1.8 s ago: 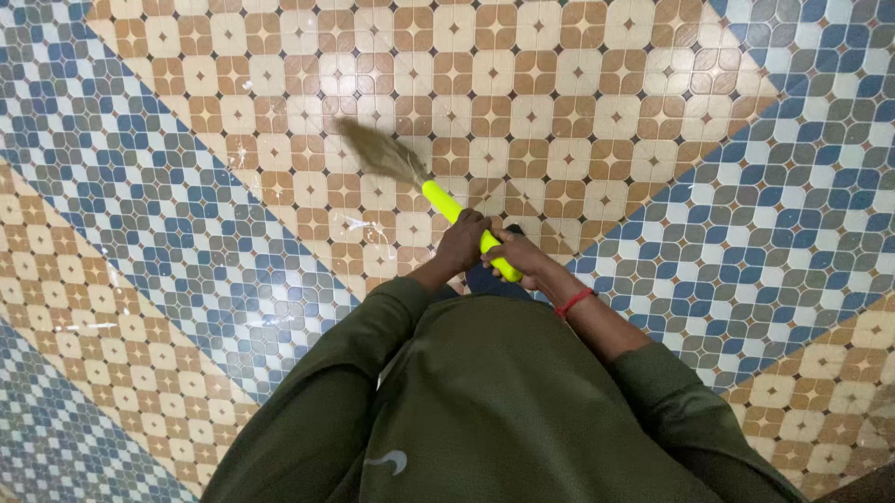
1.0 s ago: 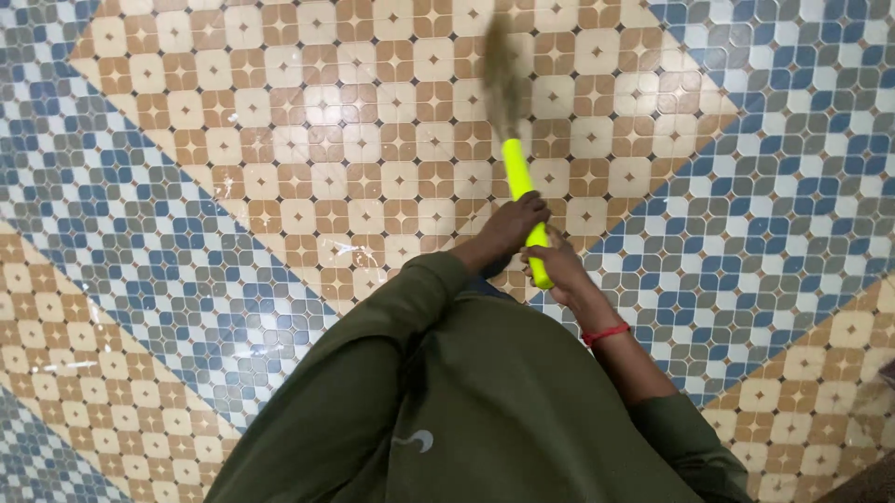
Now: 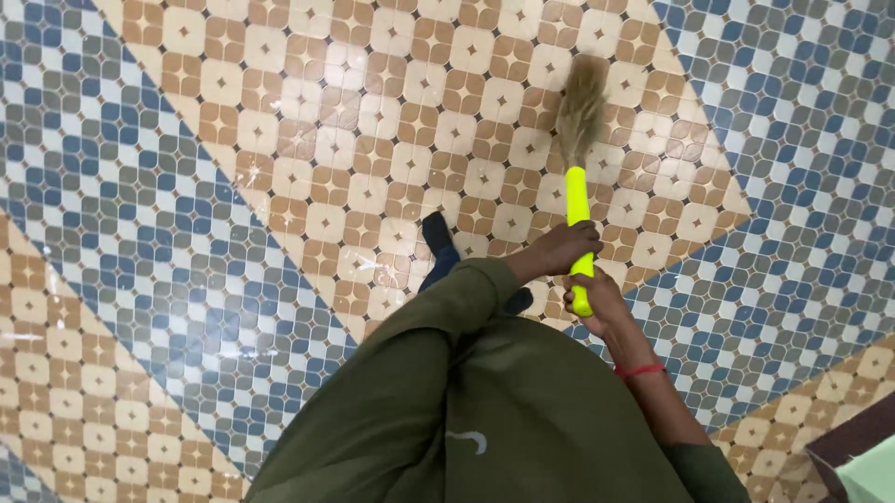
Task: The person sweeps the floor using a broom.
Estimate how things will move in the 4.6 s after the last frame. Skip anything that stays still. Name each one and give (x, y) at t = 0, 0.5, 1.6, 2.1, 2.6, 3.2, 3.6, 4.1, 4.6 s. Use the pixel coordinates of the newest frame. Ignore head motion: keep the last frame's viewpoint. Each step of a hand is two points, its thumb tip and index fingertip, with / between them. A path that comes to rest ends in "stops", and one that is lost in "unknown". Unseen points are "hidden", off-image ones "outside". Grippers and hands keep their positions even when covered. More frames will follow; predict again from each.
grass broom with neon yellow handle: (575, 173) (396, 185) (402, 168) (558, 96) (524, 45) (599, 14) outside (482, 38) outside
left hand: (583, 261)/(593, 253) (467, 239)/(474, 221) (482, 216)/(481, 193) (601, 173)/(608, 153) (574, 132)/(579, 107) (605, 105)/(616, 90) (548, 75)/(556, 56) (557, 78)/(562, 57) (616, 60)/(632, 41)
right hand: (572, 279)/(576, 270) (479, 252)/(476, 248) (489, 219)/(489, 220) (605, 178)/(603, 180) (576, 145)/(574, 148) (591, 106)/(591, 113) (557, 75)/(550, 81) (551, 65)/(555, 78) (613, 58)/(606, 69)

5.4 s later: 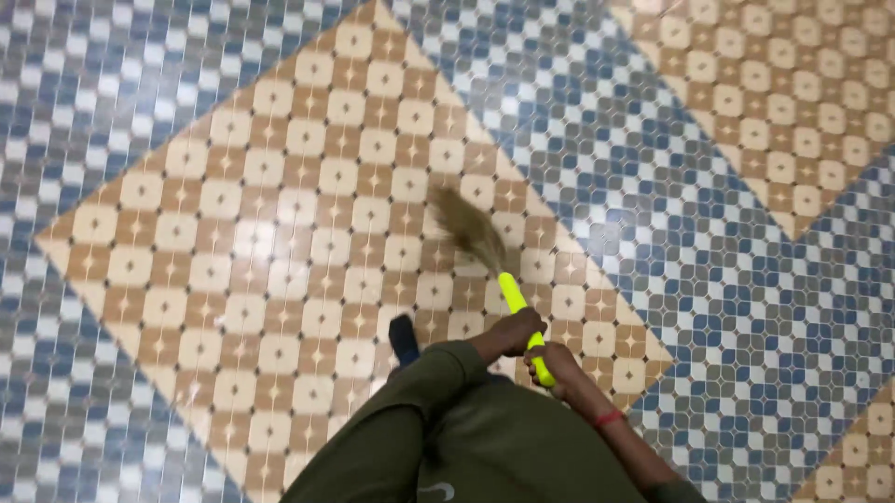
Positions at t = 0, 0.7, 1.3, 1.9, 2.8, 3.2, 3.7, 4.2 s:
grass broom with neon yellow handle: (506, 279) (401, 292) (515, 275) (389, 292) (461, 262) (350, 314) (474, 258) (370, 272)
left hand: (533, 344)/(534, 337) (461, 336)/(466, 321) (535, 343)/(540, 337) (449, 344)/(454, 328) (496, 344)/(504, 334) (418, 350)/(422, 333) (495, 328)/(504, 318) (435, 333)/(441, 310)
right hand: (529, 353)/(529, 355) (472, 344)/(472, 341) (523, 353)/(527, 351) (460, 351)/(457, 345) (492, 365)/(489, 349) (425, 353)/(419, 345) (483, 340)/(487, 334) (443, 339)/(440, 324)

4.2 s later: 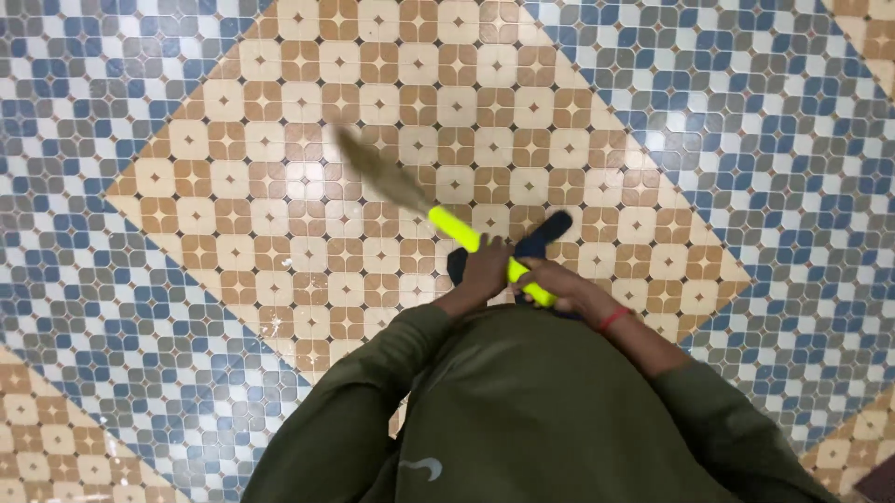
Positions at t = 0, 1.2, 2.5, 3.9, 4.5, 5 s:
grass broom with neon yellow handle: (435, 214) (452, 124) (375, 89) outside outside outside
left hand: (506, 273)/(511, 250) (518, 172)/(517, 158) (457, 127)/(458, 103) (566, 51)/(575, 36) (458, 45)/(461, 24) (504, 29)/(520, 11)
right hand: (518, 281)/(511, 264) (531, 172)/(516, 163) (453, 117)/(449, 109) (558, 56)/(560, 49) (465, 42)/(455, 42) (497, 18)/(500, 17)

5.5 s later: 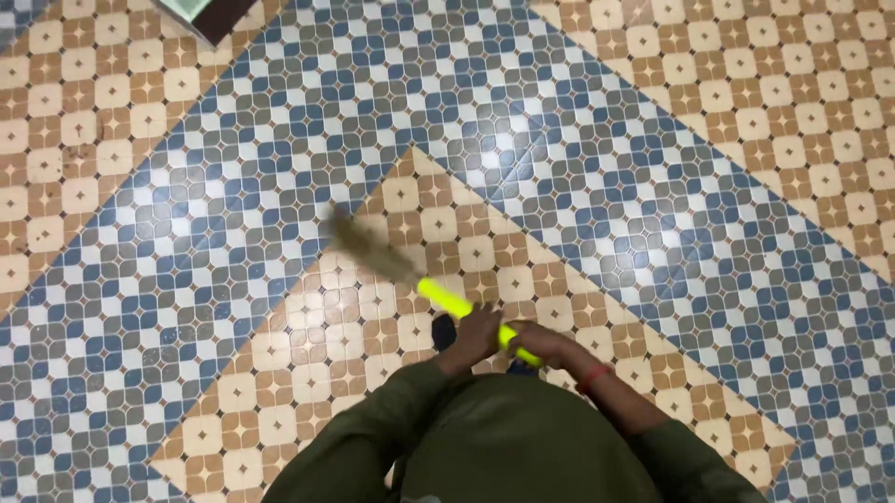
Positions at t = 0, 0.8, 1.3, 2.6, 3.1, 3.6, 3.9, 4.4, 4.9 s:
grass broom with neon yellow handle: (425, 286) (537, 257) (438, 294) (450, 298) (542, 256) (438, 263) (497, 271) (435, 262) (450, 251)
left hand: (494, 334)/(499, 319) (560, 329)/(570, 314) (496, 337)/(500, 319) (507, 344)/(512, 326) (563, 331)/(574, 316) (504, 307)/(507, 296) (545, 330)/(552, 314) (503, 332)/(508, 310) (505, 298)/(509, 282)
right hand: (506, 351)/(497, 338) (556, 341)/(557, 323) (504, 344)/(497, 324) (508, 351)/(500, 330) (561, 345)/(565, 320) (518, 320)/(512, 301) (547, 347)/(553, 323) (512, 344)/(511, 332) (505, 307)/(505, 300)

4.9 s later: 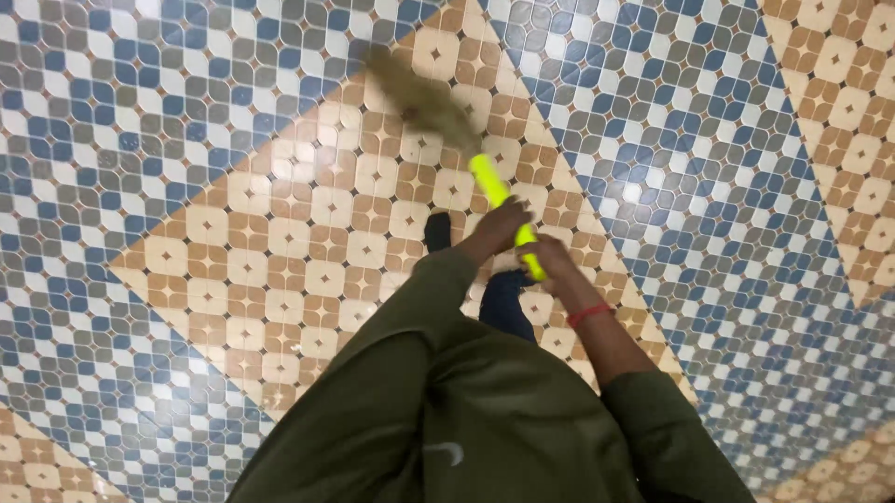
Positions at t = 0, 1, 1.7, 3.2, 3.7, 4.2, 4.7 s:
grass broom with neon yellow handle: (480, 162) (544, 185) (696, 127) (706, 45) (893, 81) (769, 113) outside
left hand: (519, 231)/(531, 217) (601, 245)/(602, 223) (680, 223)/(702, 201) (740, 118)/(732, 106) (827, 179)/(853, 171) (761, 205)/(778, 188) (856, 239)/(872, 239)
right hand: (520, 247)/(522, 238) (579, 250)/(578, 254) (667, 233)/(665, 225) (727, 138)/(724, 134) (861, 185)/(857, 175) (805, 202)/(790, 196) (864, 242)/(864, 235)

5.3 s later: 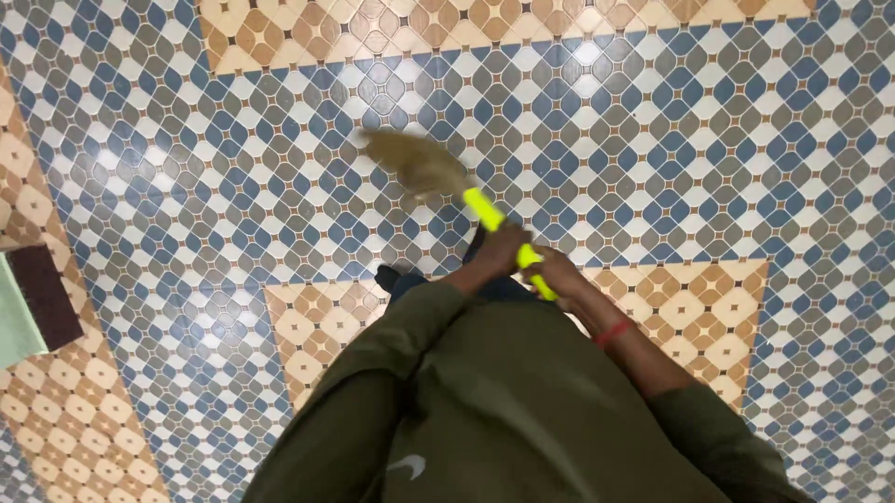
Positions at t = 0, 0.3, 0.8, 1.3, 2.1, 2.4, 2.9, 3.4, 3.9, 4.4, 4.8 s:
grass broom with neon yellow handle: (471, 196) (565, 127) (349, 125) outside (341, 17) outside outside outside outside outside outside
left hand: (520, 263)/(525, 244) (574, 213)/(590, 199) (428, 186)/(425, 152) (506, 54)/(520, 34) (434, 30)/(417, 12) outside outside outside outside outside outside
right hand: (524, 272)/(527, 246) (561, 234)/(571, 210) (429, 184)/(424, 159) (481, 64)/(497, 42) (420, 24)/(420, 37) outside outside outside outside outside outside

